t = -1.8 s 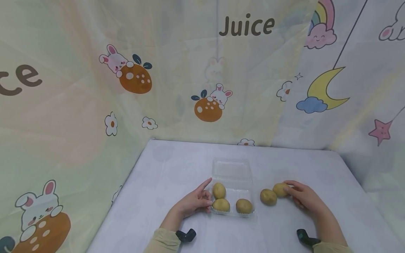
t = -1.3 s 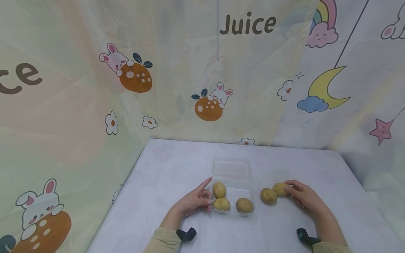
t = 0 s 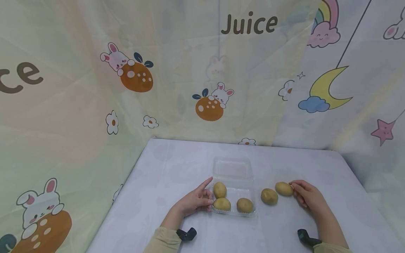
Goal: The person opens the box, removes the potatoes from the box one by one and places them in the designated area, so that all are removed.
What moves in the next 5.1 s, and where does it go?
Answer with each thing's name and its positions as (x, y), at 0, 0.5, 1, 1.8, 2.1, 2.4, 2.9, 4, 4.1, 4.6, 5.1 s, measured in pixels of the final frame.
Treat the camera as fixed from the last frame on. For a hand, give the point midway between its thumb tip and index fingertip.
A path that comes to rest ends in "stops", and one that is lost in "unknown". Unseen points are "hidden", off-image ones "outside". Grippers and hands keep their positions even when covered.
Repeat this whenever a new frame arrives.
brownish potato: (245, 205) (245, 205) (245, 205) (245, 205) (245, 205) (245, 205) (243, 204) (234, 192) stops
right hand: (293, 185) (295, 184) (295, 183) (273, 188) (261, 197) (254, 198) (249, 190) (241, 186) (242, 186) (238, 190) (235, 194)

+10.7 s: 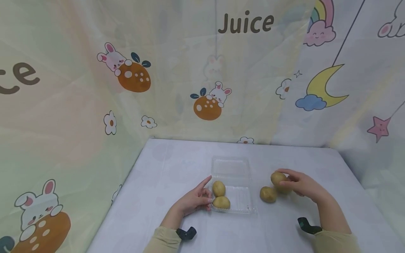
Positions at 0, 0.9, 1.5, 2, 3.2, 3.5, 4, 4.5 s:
brownish potato: (279, 180) (299, 185) stops
right hand: (280, 178) (302, 183) (301, 185) (302, 187) stops

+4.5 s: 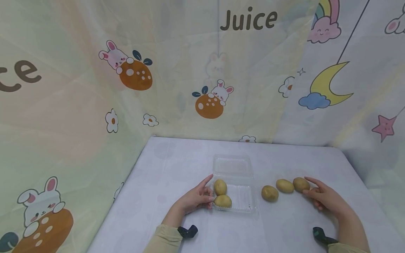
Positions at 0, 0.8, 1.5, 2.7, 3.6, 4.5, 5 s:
right hand: (307, 186) (299, 172) (267, 174) (227, 185) (223, 186) (221, 191) (221, 191)

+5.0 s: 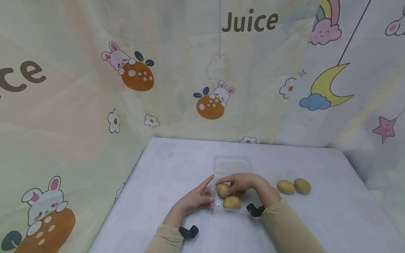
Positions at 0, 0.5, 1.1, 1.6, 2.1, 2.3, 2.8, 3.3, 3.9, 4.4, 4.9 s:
oval yellow potato: (223, 190) (222, 190) (222, 190) (225, 184) (235, 180) (241, 180) (260, 187) (275, 200) (282, 210) (282, 210) (279, 206)
right hand: (222, 191) (222, 191) (223, 190) (225, 185) (235, 181) (241, 181) (262, 188) (277, 199) (285, 209) (284, 210) (281, 206)

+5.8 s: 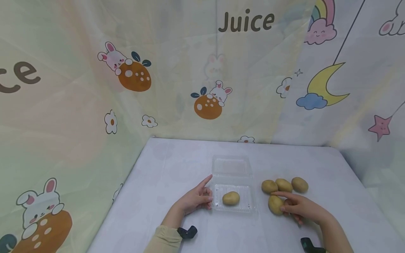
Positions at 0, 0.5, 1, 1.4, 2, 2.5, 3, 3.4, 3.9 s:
right hand: (279, 204) (280, 203) (280, 203) (280, 202) (279, 196) (266, 189) (247, 191) (237, 195) (230, 192)

